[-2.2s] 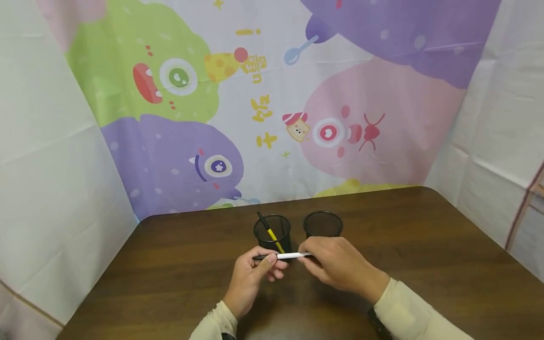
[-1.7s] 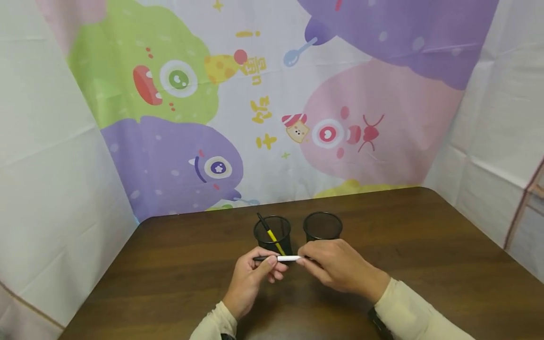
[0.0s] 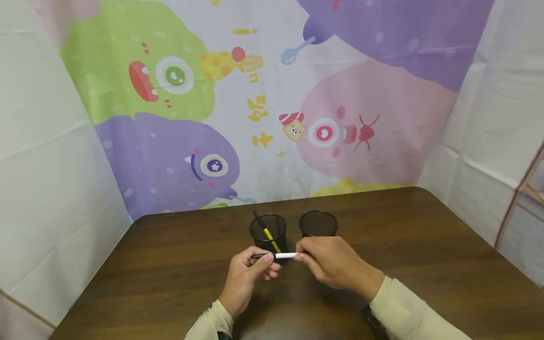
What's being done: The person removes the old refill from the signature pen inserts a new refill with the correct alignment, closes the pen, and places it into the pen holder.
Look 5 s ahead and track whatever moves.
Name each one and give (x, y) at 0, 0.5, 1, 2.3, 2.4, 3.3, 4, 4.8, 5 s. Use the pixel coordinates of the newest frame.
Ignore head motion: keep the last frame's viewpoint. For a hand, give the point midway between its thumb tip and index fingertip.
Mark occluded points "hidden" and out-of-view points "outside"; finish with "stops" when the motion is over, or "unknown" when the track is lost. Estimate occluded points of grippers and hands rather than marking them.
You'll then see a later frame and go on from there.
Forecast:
white pen with black ends: (282, 256) (282, 257) (282, 257) (279, 259) (279, 259) (282, 260) (282, 264) stops
right hand: (293, 252) (293, 257) (293, 259) (289, 264) (289, 265) (288, 267) (286, 264) (294, 255) (298, 253)

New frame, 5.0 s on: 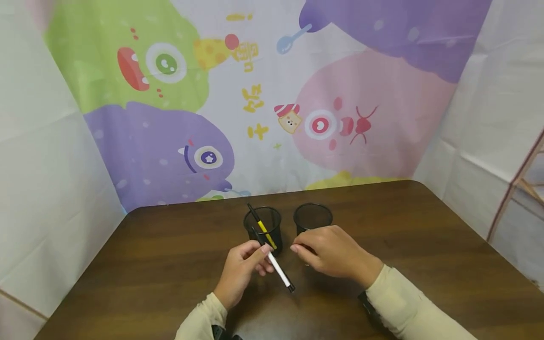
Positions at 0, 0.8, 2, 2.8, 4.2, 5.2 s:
white pen with black ends: (274, 261) (279, 263) (260, 240) (253, 226) (242, 213) (258, 221)
left hand: (269, 245) (274, 245) (256, 224) (248, 214) (238, 204) (254, 207)
right hand: (292, 246) (295, 245) (291, 250) (291, 252) (289, 256) (285, 258)

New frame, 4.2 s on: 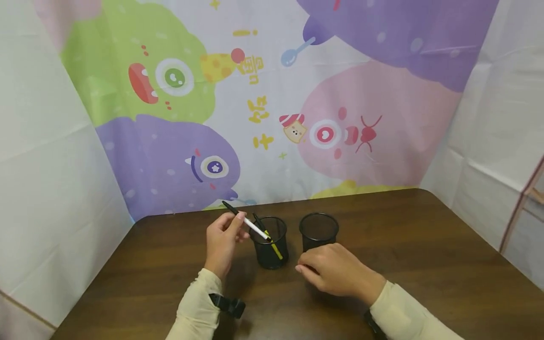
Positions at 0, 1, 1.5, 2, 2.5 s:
white pen with black ends: (248, 222) (264, 229) (267, 234) (270, 240) (268, 241)
left hand: (244, 213) (260, 215) (262, 220) (264, 223) (265, 225)

